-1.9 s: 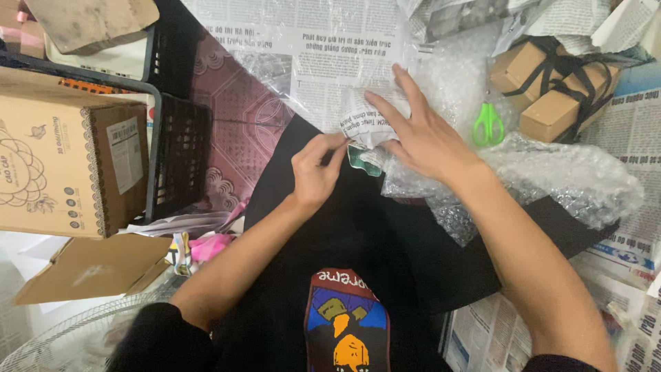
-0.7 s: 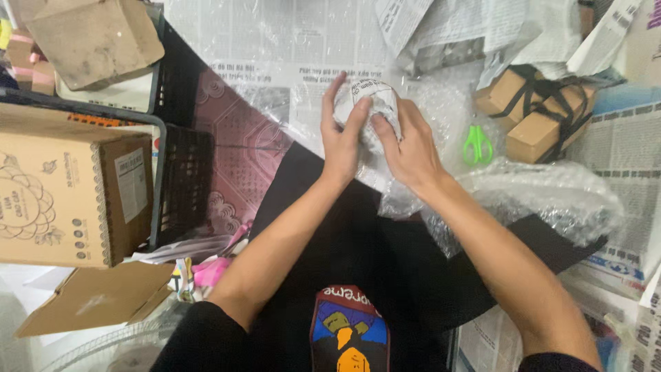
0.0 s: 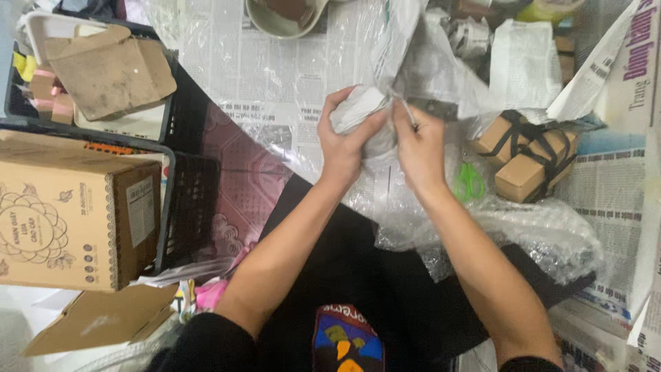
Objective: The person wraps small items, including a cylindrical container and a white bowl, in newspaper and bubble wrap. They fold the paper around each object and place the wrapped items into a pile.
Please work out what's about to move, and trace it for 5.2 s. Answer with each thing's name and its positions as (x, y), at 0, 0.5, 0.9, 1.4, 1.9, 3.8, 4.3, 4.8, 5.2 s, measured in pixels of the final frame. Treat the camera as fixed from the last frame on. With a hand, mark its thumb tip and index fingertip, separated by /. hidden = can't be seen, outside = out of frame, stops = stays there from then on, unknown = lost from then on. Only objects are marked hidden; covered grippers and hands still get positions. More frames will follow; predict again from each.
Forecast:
newspaper-wrapped cylindrical container: (370, 122) (384, 116) (380, 121) (376, 122) (371, 113) hidden hidden hidden hidden
newspaper sheet with red SAIGON masthead: (441, 72) (441, 72) (441, 72) (441, 72) (441, 72) (406, 53) (361, 93) (347, 126) (354, 108)
left hand: (381, 117)/(359, 89) (396, 122)/(375, 89) (391, 123)/(377, 85) (378, 111)/(364, 72) (394, 118)/(370, 96) (348, 109)/(334, 72) (296, 140)/(290, 89) (300, 138)/(249, 94) (311, 134)/(294, 116)
right hand: (397, 106)/(385, 113) (414, 99)/(408, 104) (408, 105)/(404, 98) (407, 105)/(406, 92) (411, 109)/(391, 107) unknown

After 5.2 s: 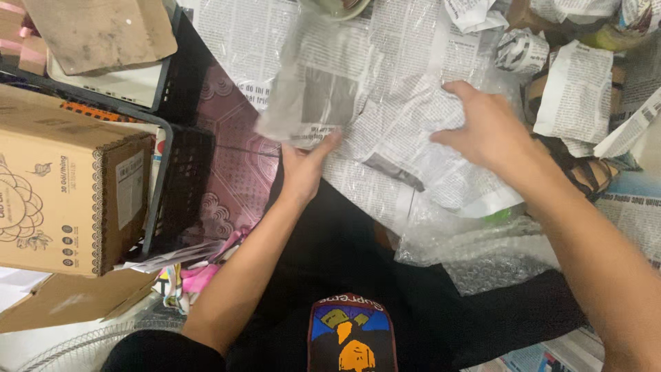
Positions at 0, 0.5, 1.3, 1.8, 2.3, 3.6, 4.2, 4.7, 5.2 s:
newspaper sheet with red SAIGON masthead: (382, 109) (391, 91) (407, 101) (399, 97) (430, 79) (457, 73) (454, 74) (454, 74) (434, 81)
small white bowl: hidden hidden hidden hidden hidden hidden hidden (453, 36) (417, 141)
left hand: (334, 133)/(315, 108) (298, 105)/(289, 87) (333, 114)/(316, 129) (331, 146)/(341, 102) (380, 202)/(390, 154) (391, 38)/outside unknown
right hand: (429, 142)/(445, 83) (487, 139)/(495, 140) (426, 192)/(427, 148) (457, 158)/(444, 149) (492, 127)/(475, 115) (396, 187)/(392, 145) (383, 187)/(381, 171) (367, 220)/(356, 169) (374, 209)/(372, 184)

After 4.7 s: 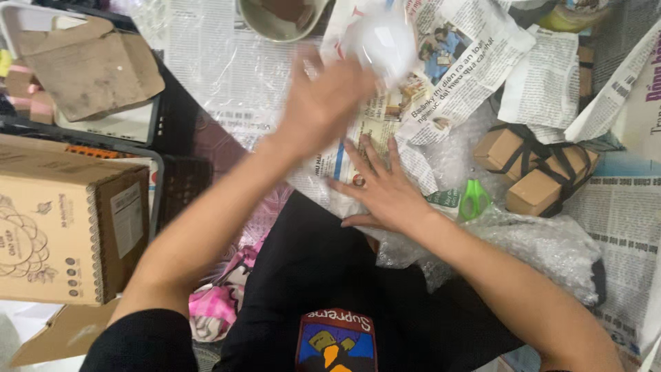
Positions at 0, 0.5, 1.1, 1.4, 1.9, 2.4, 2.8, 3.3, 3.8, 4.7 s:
newspaper sheet with red SAIGON masthead: (413, 88) (398, 93) (387, 94) (388, 87) (390, 87) (404, 94) (394, 96) (394, 90) stops
small white bowl: (380, 46) (378, 147) (382, 152) (379, 158) (374, 160) (370, 161) (370, 168) (361, 168) hidden hidden
left hand: (352, 88)/(374, 70) (357, 181)/(374, 165) (333, 196)/(313, 135) (333, 196)/(320, 177) (369, 190)/(376, 165) (372, 196)/(371, 181) (380, 196)/(370, 184) (377, 192)/(365, 183) (372, 195)/(365, 179) (336, 174)/(342, 162)
right hand: (343, 228)/(329, 180) (351, 218)/(348, 194) (376, 190)/(366, 180) (381, 165)/(384, 149) (386, 171)/(379, 152) (400, 213)/(408, 150) (403, 192)/(403, 165) (385, 175)/(382, 152) (382, 203)/(366, 177) (358, 215)/(356, 197)

